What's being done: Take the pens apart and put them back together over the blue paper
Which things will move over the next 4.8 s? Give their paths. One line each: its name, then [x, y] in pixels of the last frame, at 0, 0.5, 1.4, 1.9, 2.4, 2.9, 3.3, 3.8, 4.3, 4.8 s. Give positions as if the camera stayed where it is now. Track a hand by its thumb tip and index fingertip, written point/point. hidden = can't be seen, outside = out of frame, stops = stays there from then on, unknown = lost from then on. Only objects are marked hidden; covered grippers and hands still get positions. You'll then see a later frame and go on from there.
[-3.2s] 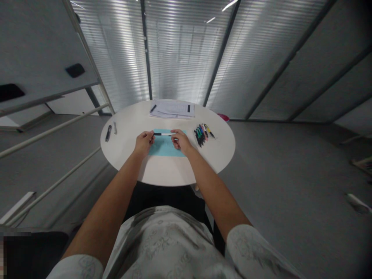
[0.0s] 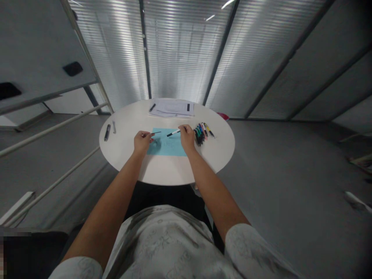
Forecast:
white pen barrel with black grip: [178, 130] [177, 131] [173, 132] stops
thin ink refill: [153, 133] [153, 133] [155, 134] [160, 135] [164, 132] [164, 136] stops
small pen tip cone: [144, 135] [143, 135] hidden hidden hidden [150, 139] [151, 139] [149, 138] [156, 141] [156, 141]
left hand: [153, 135]/[149, 134] [151, 135]/[148, 134] [152, 135]/[151, 134] [155, 135]/[154, 134] [149, 134]/[148, 133] [153, 139]/[153, 137] [152, 140]/[153, 139] [153, 139]/[155, 135] [147, 136]/[146, 131] [143, 135]/[143, 131]

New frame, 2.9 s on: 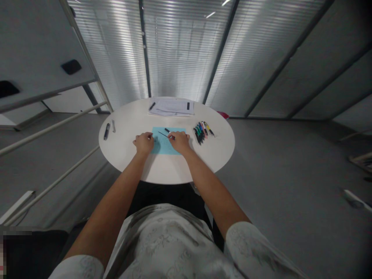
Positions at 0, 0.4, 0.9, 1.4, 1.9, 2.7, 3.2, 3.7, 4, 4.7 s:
white pen barrel with black grip: [171, 133] [171, 133] [171, 133] [171, 133] [171, 133] [173, 134] [173, 134] [179, 124] [173, 128] [171, 140]
left hand: [153, 138]/[153, 136] [152, 139]/[153, 139] [153, 138]/[155, 135] [147, 135]/[146, 130] stops
right hand: [171, 139]/[168, 138] [170, 140]/[167, 140] [170, 139]/[167, 137] [179, 134]/[178, 129] [185, 132]/[185, 128] [179, 136]/[176, 132] [176, 138]/[175, 135] [181, 130]/[181, 125] [177, 132]/[174, 129] [172, 139]/[166, 132]

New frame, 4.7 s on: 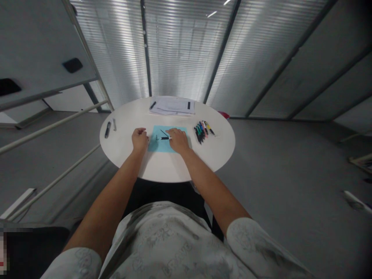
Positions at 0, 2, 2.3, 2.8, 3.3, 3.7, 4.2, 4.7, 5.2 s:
left hand: [146, 133]/[145, 130] [162, 138]/[161, 139] [162, 137]/[162, 140] [156, 133]/[157, 134] [155, 133]/[157, 135] [158, 134]/[158, 137] [160, 134]/[160, 136] [160, 134]/[159, 135] [155, 135]/[156, 132]
right hand: [172, 138]/[166, 131] [165, 137]/[161, 138] [166, 138]/[161, 139] [162, 135]/[164, 134] stops

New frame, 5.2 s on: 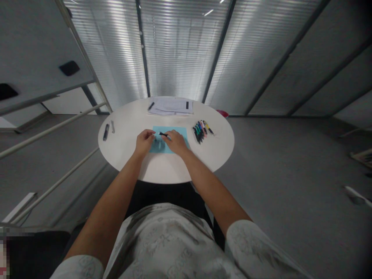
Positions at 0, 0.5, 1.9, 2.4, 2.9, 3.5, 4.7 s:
thin ink refill: [163, 134] [163, 134] [145, 129] [145, 129] [149, 128] [148, 130] [162, 125]

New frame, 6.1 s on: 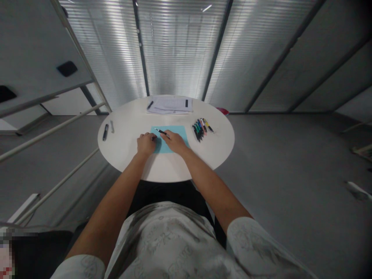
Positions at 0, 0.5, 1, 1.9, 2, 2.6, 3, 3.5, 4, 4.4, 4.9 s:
left hand: [154, 139]/[157, 138] [155, 140]/[159, 138] [147, 132]/[149, 129] [153, 131]/[150, 130] [153, 132]/[150, 130] [153, 132]/[151, 131] [156, 134]/[153, 133] stops

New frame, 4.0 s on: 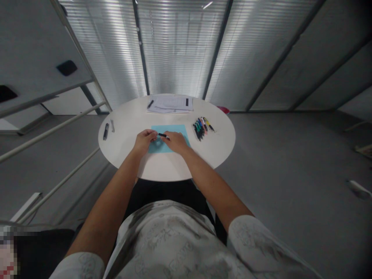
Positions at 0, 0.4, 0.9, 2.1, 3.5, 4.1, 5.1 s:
right hand: [161, 137]/[163, 137] [160, 137]/[162, 138] [160, 137]/[162, 138] [162, 134]/[164, 137] [161, 139]/[157, 133] [160, 138]/[162, 134] [160, 137]/[160, 135]

